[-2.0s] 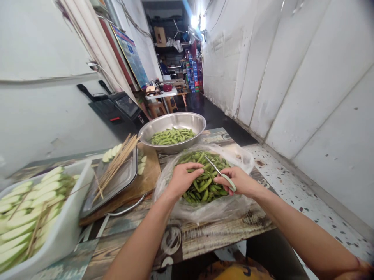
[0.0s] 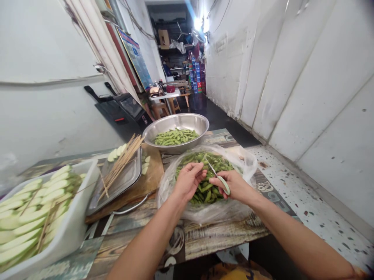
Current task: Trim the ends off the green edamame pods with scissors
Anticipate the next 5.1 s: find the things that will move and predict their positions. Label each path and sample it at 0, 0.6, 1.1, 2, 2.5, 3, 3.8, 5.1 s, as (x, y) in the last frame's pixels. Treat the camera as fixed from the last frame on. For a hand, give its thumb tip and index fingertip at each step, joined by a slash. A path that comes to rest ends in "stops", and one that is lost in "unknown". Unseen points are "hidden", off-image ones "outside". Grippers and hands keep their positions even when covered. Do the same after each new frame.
scissors with pale green handles: (217, 177) (218, 180) (217, 180) (232, 177) (234, 178) (236, 179) (220, 176) (213, 174)
green edamame pod: (202, 167) (196, 166) (194, 167) hidden hidden hidden hidden hidden
left hand: (205, 163)/(200, 166) (200, 160)/(196, 164) (199, 160)/(196, 165) (209, 128)/(202, 100) unknown
right hand: (209, 180)/(219, 188) (211, 188)/(215, 191) (210, 187)/(219, 194) (226, 175)/(225, 173) unknown

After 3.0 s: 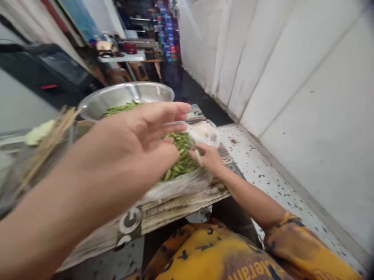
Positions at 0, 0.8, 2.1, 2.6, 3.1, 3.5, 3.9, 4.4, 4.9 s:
scissors with pale green handles: (198, 156) (181, 154) (173, 153) (178, 157) (178, 155) (176, 157) stops
handful of green edamame pods: hidden hidden hidden (154, 157) (149, 145) (147, 147) (146, 158) (145, 155) (144, 155)
right hand: (189, 154)/(190, 152) (172, 161)/(180, 154) (169, 164)/(177, 157) (178, 164)/(183, 162) (169, 164)/(177, 164) (169, 165)/(183, 169) (172, 167)/(182, 169) (172, 169)/(178, 171) (170, 170)/(176, 171)

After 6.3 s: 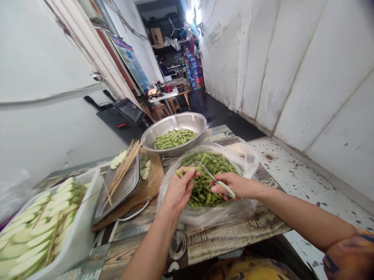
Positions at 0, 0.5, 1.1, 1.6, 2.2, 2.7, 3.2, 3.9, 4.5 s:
scissors with pale green handles: (216, 181) (217, 181) (221, 173) (219, 175) (218, 180) (218, 178) (219, 178) (218, 179) (219, 175)
handful of green edamame pods: (182, 173) (187, 174) (200, 180) (197, 178) (188, 174) (190, 174) (182, 170) (189, 175) (186, 177)
left hand: (196, 169)/(192, 172) (198, 170)/(193, 175) (208, 183)/(208, 179) (206, 179)/(207, 180) (201, 171)/(200, 178) (202, 173)/(202, 175) (193, 168)/(191, 169) (204, 173)/(199, 173) (194, 171)/(191, 170)
right hand: (210, 189)/(212, 191) (210, 189)/(224, 191) (214, 181)/(221, 183) (214, 185)/(218, 185) (215, 193)/(217, 192) (214, 189)/(219, 190) (213, 186)/(216, 190) (211, 190)/(215, 191) (213, 184)/(223, 188)

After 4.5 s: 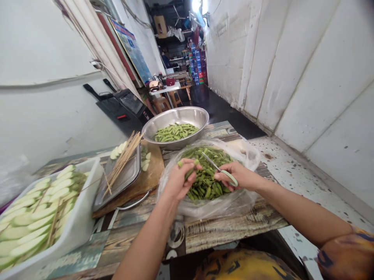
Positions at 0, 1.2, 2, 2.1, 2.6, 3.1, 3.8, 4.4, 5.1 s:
scissors with pale green handles: (220, 170) (217, 179) (219, 175) (219, 175) (219, 173) (227, 160) (225, 167) (224, 171) (222, 172)
handful of green edamame pods: (187, 170) hidden (184, 165) (185, 166) (189, 168) (141, 115) (171, 145) (195, 170) (191, 166)
right hand: (213, 178)/(223, 182) (214, 192)/(213, 189) (212, 181)/(215, 187) (211, 182)/(216, 188) (212, 181)/(226, 188) (219, 164)/(227, 172) (219, 176)/(225, 180) (218, 180)/(227, 184) (216, 180)/(221, 184)

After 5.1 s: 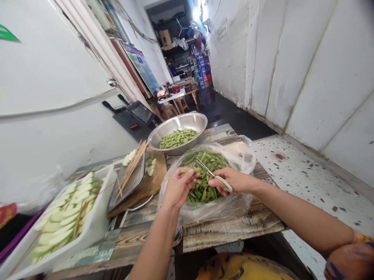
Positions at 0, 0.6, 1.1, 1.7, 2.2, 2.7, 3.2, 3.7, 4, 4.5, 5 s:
scissors with pale green handles: (214, 176) (214, 178) (215, 172) (215, 172) (215, 173) (214, 174) (215, 177) (218, 166) (217, 166) (217, 167) (215, 174)
handful of green edamame pods: (185, 170) (188, 170) (189, 168) (189, 165) (188, 167) (185, 168) (188, 174) (200, 173) (198, 172) (195, 170) (192, 168)
right hand: (206, 184)/(215, 187) (207, 187)/(218, 191) (207, 181)/(215, 183) (207, 179)/(214, 183) (206, 181)/(216, 185) (206, 183)/(215, 185) (208, 186)/(220, 188) (210, 173)/(221, 177) (210, 175)/(219, 178) (209, 173)/(217, 177) (207, 183)/(215, 185)

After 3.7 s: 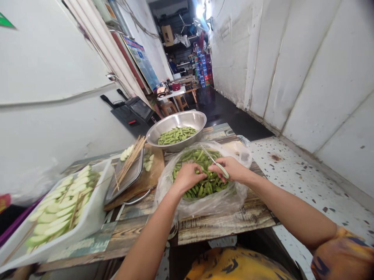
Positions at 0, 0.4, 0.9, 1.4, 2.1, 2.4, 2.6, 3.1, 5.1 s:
scissors with pale green handles: (216, 163) (214, 164) (214, 165) (212, 171) (217, 160) (222, 151) (222, 153) (213, 168) (213, 170)
handful of green edamame pods: (198, 170) (196, 169) (193, 167) (190, 164) (169, 144) hidden hidden hidden hidden
green edamame pod: hidden hidden hidden hidden hidden hidden hidden (200, 159) (189, 165)
left hand: (205, 175)/(202, 173) (198, 170)/(199, 169) unknown
right hand: (207, 169)/(217, 174) (207, 172)/(215, 175) (207, 170)/(214, 175) (204, 179)/(211, 182) (208, 166)/(215, 171) (213, 155)/(220, 162) (212, 155)/(219, 162) (206, 172)/(215, 179) (205, 177)/(217, 181)

